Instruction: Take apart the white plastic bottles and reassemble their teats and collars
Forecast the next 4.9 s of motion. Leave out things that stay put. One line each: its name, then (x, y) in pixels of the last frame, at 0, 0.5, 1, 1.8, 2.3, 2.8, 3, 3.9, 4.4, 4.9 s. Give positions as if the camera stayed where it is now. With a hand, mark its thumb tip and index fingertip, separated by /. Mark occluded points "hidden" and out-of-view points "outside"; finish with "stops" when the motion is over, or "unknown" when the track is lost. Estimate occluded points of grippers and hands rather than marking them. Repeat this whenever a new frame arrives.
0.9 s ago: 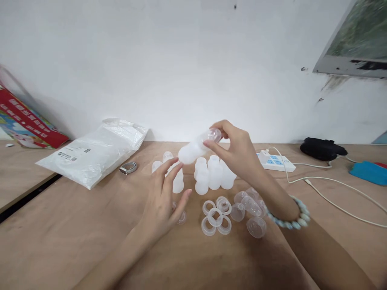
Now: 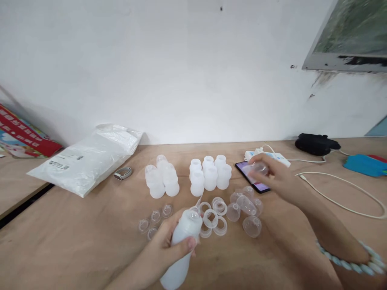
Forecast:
white plastic bottle: (180, 254) (188, 226) (189, 230) (191, 250) (197, 232) (187, 256) (183, 198) (183, 172) stops
clear bottle cap: (258, 172) (248, 188) (248, 191) stops
translucent screw collar: (192, 221) (191, 205) (194, 210) (206, 226) (208, 220) (219, 209) (225, 191) (224, 190) (221, 194) (210, 201)
clear silicone teat: (195, 211) (192, 199) (196, 204) (209, 222) (212, 215) (229, 208) (232, 191) (232, 191) (229, 194) (216, 203)
left hand: (199, 238)/(204, 225) (200, 220)/(197, 202) (202, 226)/(198, 200) (212, 261)/(205, 213) (211, 249)/(199, 207) (205, 258)/(209, 221) (189, 189)/(193, 173) (190, 174)/(186, 164) (191, 166)/(188, 155) (216, 205)/(214, 212)
right hand: (251, 171)/(251, 169) (252, 192)/(240, 184) (235, 186)/(230, 185) (199, 241)/(199, 224) (207, 236)/(194, 204) (223, 223)/(213, 206) (226, 202)/(218, 181) (226, 200)/(218, 184) (223, 203)/(213, 187) (206, 209)/(203, 194)

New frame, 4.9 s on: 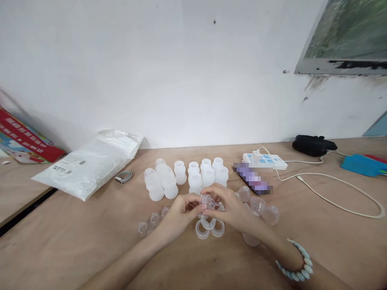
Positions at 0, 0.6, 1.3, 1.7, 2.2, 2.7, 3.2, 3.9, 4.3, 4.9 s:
white plastic bottle: (170, 186) (170, 186) (170, 186) (170, 186) (170, 186) (170, 186) (170, 186) (163, 187) (155, 195) (162, 262)
clear bottle cap: (167, 173) (167, 173) (167, 173) (167, 173) (167, 173) (167, 173) (167, 173) (165, 174) (171, 181) (252, 164)
translucent screw collar: (207, 203) (202, 209) (204, 212) (217, 200) (213, 205) (217, 208) hidden hidden hidden hidden
clear silicone teat: (212, 205) (208, 208) (209, 214) (175, 198) (162, 220) (162, 226) stops
left hand: (212, 206)/(211, 213) (204, 206)/(210, 211) (203, 211)/(204, 219) (167, 196)/(171, 205) (160, 210)/(163, 218) (161, 203)/(161, 212) (161, 197)/(163, 203) (159, 199)/(162, 202) (171, 202)/(163, 183) (180, 253)/(180, 235)
right hand: (203, 211)/(200, 196) (206, 208)/(195, 202) (201, 223)/(202, 211) (209, 210)/(214, 197) (214, 217)/(207, 203) (224, 240)/(221, 218) (202, 216)/(210, 204) (169, 178)/(163, 167) (167, 184)/(165, 179) (239, 166)/(239, 170)

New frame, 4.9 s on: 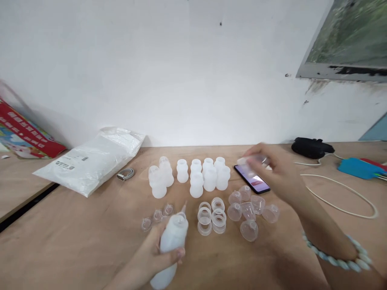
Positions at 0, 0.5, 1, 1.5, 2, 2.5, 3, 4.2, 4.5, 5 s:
white plastic bottle: (169, 254) (183, 232) (202, 232) (204, 237) (208, 255) (178, 178) (181, 178) (180, 181) stops
clear bottle cap: (256, 162) (248, 206) hidden hidden hidden hidden hidden hidden hidden hidden
translucent screw collar: (178, 223) (188, 216) (209, 216) (212, 220) (227, 224) (228, 192) (221, 197) (204, 206) (203, 207) (210, 215)
clear silicone teat: (182, 214) (190, 210) (212, 211) (214, 214) (238, 221) (234, 190) (226, 194) (210, 206) (209, 205) (218, 215)
left hand: (184, 246)/(184, 230) (195, 241)/(192, 211) (222, 249)/(215, 229) (222, 259)/(204, 222) outside/(213, 234) (184, 182)/(182, 174) (185, 185)/(185, 170) (207, 206)/(213, 206) (209, 206)/(212, 208) (217, 216)/(218, 222)
right hand: (243, 164)/(242, 168) (238, 224)/(228, 207) (195, 228)/(206, 219) (218, 213)/(225, 164) (219, 242)/(214, 218) (222, 201)/(218, 187) (219, 205)/(214, 192) (204, 215)/(205, 208) (202, 217)/(204, 211) (205, 232)/(202, 212)

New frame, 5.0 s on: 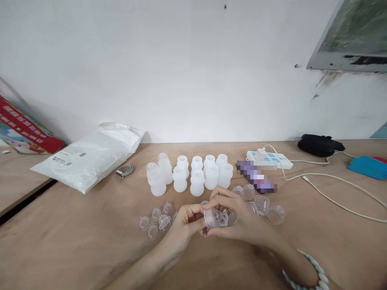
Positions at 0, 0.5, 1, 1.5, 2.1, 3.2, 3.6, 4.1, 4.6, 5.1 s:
white plastic bottle: (157, 182) (157, 182) (157, 182) (157, 182) (155, 183) (202, 236) (175, 242) (198, 221) (191, 250) (195, 219)
clear bottle cap: (152, 168) (152, 168) (152, 168) (152, 168) (151, 168) (222, 214) (251, 186) hidden hidden hidden
translucent screw collar: (211, 217) (246, 175) (235, 188) (248, 201) (215, 206) (214, 209) (213, 210) hidden hidden hidden
translucent screw collar: hidden hidden hidden hidden hidden hidden (184, 208) (205, 206) (203, 218) (204, 208)
clear silicone teat: (220, 217) (199, 200) (189, 219) (187, 216) stops
clear silicone teat: hidden hidden hidden hidden hidden hidden (187, 199) (209, 199) (208, 212) (209, 204)
left hand: (219, 218)/(219, 225) (195, 200)/(194, 205) (187, 213)/(192, 223) (178, 204)/(186, 210) (163, 184)/(168, 183) (202, 246)/(207, 223) (196, 241)/(191, 211) (215, 231)/(210, 205) (213, 257)/(209, 230) (205, 230)/(204, 210)
right hand: (206, 235)/(202, 213) (244, 180)/(238, 169) (231, 194)/(225, 181) (253, 207)/(240, 199) (220, 211)/(209, 200) (207, 211)/(219, 215) (250, 187)/(250, 180) (216, 198)/(213, 191) (207, 230)/(196, 209) (201, 232)/(188, 197)

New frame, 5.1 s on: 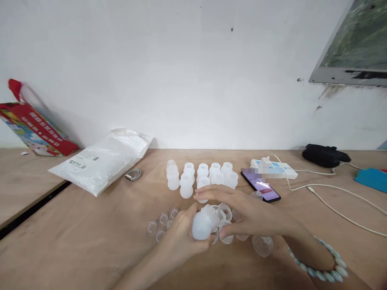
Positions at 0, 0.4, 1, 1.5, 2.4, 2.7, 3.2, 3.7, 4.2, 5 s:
white plastic bottle: (203, 226) (188, 223) (170, 186) (173, 186) stops
translucent screw collar: (212, 215) (220, 200) (219, 200) (210, 212) (201, 214) (201, 216) (203, 222) (211, 210) (216, 199) (219, 217)
clear silicone teat: (216, 211) (226, 196) (225, 196) (217, 210) (206, 212) (206, 214) (209, 218) (201, 209) (176, 195) hidden
left hand: (213, 236)/(211, 217) (208, 235)/(207, 212) (178, 189)/(172, 181) (187, 193)/(181, 194) (208, 213)/(210, 216) (209, 217)/(207, 223) (210, 217)/(212, 222) (203, 211)/(202, 219) (177, 194)/(175, 203) unknown
right hand: (210, 238)/(197, 203) (217, 209)/(211, 195) (216, 206)/(212, 193) (207, 223)/(206, 206) (206, 221)/(203, 219) (205, 222)/(201, 219) (202, 234)/(196, 215) (215, 219)/(208, 200) (218, 205)/(210, 194) (226, 225)/(214, 215)

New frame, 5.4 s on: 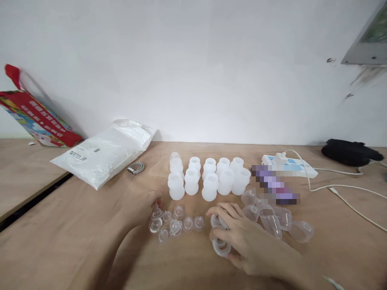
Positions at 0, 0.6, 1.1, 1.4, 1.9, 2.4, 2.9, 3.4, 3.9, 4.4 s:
white plastic bottle: (177, 167) (177, 167) (178, 167) (184, 173) (188, 171) (164, 154) (222, 222) (223, 283) (164, 208) (162, 182)
clear bottle cap: (175, 157) (175, 157) (178, 157) (189, 163) (177, 152) (167, 142) (251, 217) (277, 235) (291, 174) (292, 175)
translucent screw collar: (220, 223) (218, 219) (220, 220) (220, 220) (229, 219) stops
translucent screw collar: (221, 246) (228, 260) stops
right hand: (231, 249)/(219, 246) (244, 273)/(220, 264) (229, 255)/(218, 251) (226, 229)/(222, 235) (224, 224)/(222, 230) (231, 213)/(228, 220) (226, 219)/(230, 210) (251, 211)/(245, 210) (298, 165)/(283, 169) (296, 166)/(281, 169)

